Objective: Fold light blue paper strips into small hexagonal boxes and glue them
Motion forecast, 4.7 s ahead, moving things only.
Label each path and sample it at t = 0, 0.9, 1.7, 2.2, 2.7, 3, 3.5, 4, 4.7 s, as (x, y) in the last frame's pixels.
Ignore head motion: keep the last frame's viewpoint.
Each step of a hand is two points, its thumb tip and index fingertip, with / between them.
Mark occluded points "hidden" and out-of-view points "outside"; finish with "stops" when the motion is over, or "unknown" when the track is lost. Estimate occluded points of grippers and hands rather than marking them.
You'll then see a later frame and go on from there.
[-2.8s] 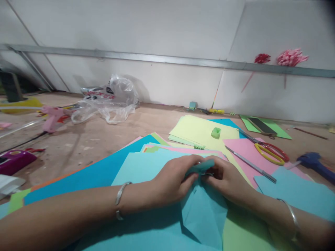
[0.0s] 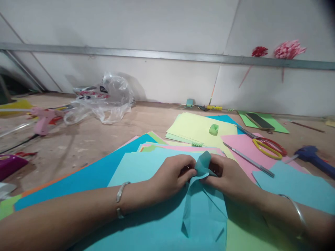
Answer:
light blue folded paper piece: (203, 195) (205, 194) (204, 195) (208, 197) (212, 200) (210, 200) (206, 205) (209, 207) (191, 199)
left hand: (194, 170)/(193, 175) (195, 170)/(199, 176) (192, 172)/(197, 177) (193, 176)/(203, 176) (194, 175)/(200, 173) (200, 175)/(198, 173) (205, 181)/(203, 173) (205, 180)/(199, 176) (192, 168)/(187, 171)
right hand: (200, 177)/(202, 172) (212, 170)/(210, 171) (210, 174)/(200, 157) (210, 172)/(205, 176) (209, 172)/(206, 175) (207, 171)/(201, 173) (210, 174)/(201, 170) (213, 177)/(203, 165) (208, 169)/(201, 172)

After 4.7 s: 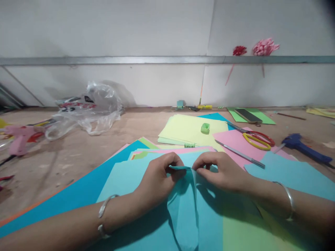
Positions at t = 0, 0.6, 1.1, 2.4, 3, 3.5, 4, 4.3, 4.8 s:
light blue folded paper piece: (185, 202) (185, 208) (197, 218) (200, 223) (193, 230) (197, 230) (195, 225) (194, 211) (193, 217)
left hand: (184, 170)/(179, 174) (183, 177)/(181, 180) (179, 189)/(185, 186) (186, 189)/(189, 181) (182, 195)/(181, 199) (188, 196)/(185, 201) (199, 190)/(194, 188) (187, 155)/(205, 183) (196, 167)/(217, 195)
right hand: (200, 169)/(193, 173) (195, 176)/(193, 171) (207, 184)/(198, 187) (204, 185)/(205, 191) (200, 197)/(199, 201) (203, 192)/(205, 202) (204, 180)/(208, 198) (196, 171)/(201, 182) (200, 187)/(204, 191)

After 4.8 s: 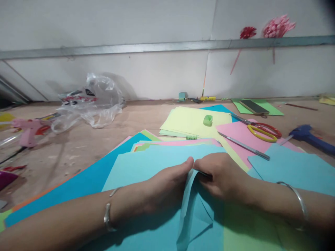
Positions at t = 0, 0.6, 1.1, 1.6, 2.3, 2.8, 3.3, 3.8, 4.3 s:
light blue folded paper piece: (195, 205) (200, 192) (206, 194) (204, 198) (202, 193) (194, 192) (193, 184) (194, 144) (192, 156)
left hand: (198, 158)/(219, 185) (195, 161)/(200, 167) (205, 181)/(201, 175) (197, 159)/(197, 183) (197, 159)/(194, 177) (196, 157)/(202, 176) (198, 158)/(202, 176) (197, 157)/(191, 140) (186, 160)/(191, 149)
right hand: (202, 177)/(206, 181) (206, 168)/(195, 168) (203, 171)/(195, 173) (200, 169)/(191, 172) (206, 159)/(200, 167) (204, 160)/(204, 170) (206, 161)/(194, 157) (200, 152)/(206, 160) (197, 156)/(204, 162)

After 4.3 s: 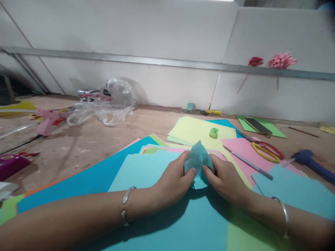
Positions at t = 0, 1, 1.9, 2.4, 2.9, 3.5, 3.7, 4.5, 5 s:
light blue folded paper piece: (199, 165) (198, 165) (201, 174) (203, 179) (204, 164) (206, 165) (206, 165) (200, 168) (203, 169)
left hand: (194, 168)/(198, 158) (192, 172)/(202, 168) (188, 168)/(197, 172) (184, 174)/(204, 170) (201, 175)/(193, 163) (200, 173)/(201, 166) (204, 180)/(201, 167) (196, 169)/(186, 172) (193, 174)/(198, 176)
right hand: (204, 166)/(210, 173) (203, 169)/(203, 169) (204, 176)/(202, 176) (207, 177)/(203, 175) (209, 163)/(209, 169) (210, 160)/(212, 167) (210, 161)/(211, 167) (206, 169)/(214, 173) (208, 164)/(216, 173)

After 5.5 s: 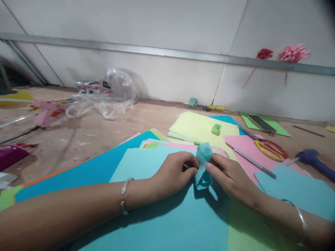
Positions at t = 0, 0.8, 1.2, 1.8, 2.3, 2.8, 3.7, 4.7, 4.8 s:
light blue folded paper piece: (203, 167) (205, 163) (205, 165) (206, 187) (205, 176) (201, 174) (211, 182) (213, 175) (213, 175)
left hand: (194, 170)/(197, 171) (206, 194)/(209, 172) (200, 193)/(206, 174) (211, 214)/(213, 189) (213, 205)/(219, 161) (218, 206)/(214, 153) (206, 173)/(211, 180) (200, 172)/(206, 177) (199, 172)/(204, 178)
right hand: (206, 163)/(219, 174) (215, 153)/(213, 161) (222, 164)/(203, 163) (218, 168)/(205, 171) (215, 174)/(207, 171) (214, 168)/(210, 172) (217, 166)/(205, 161) (217, 170)/(210, 140) (215, 170)/(209, 140)

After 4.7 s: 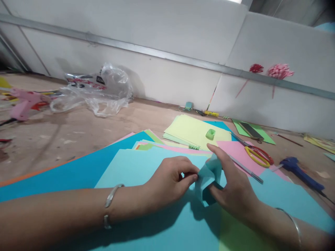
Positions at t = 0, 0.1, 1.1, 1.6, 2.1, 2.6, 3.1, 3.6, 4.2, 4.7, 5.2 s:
light blue folded paper piece: (208, 179) (207, 179) (206, 178) (206, 178) (203, 173) (199, 168) (198, 172) (196, 175) (201, 180) (204, 184) (204, 187)
left hand: (195, 176)/(200, 182) (194, 176)/(199, 182) (205, 183)/(196, 188) (199, 176)/(203, 183) (200, 187)/(193, 174) (190, 169)/(193, 167) (190, 172)/(192, 175) (194, 174)/(191, 180) (192, 187)/(195, 179) (191, 178)/(199, 157) (194, 177)/(195, 185)
right hand: (211, 174)/(207, 145) (209, 175)/(205, 145) (208, 176)/(208, 179) (209, 172)/(206, 155) (207, 174)/(202, 148) (202, 168)/(202, 144) (206, 173)/(205, 173) (203, 175)/(199, 181) (208, 175)/(208, 168) (204, 183)/(205, 187) (206, 186)/(208, 187)

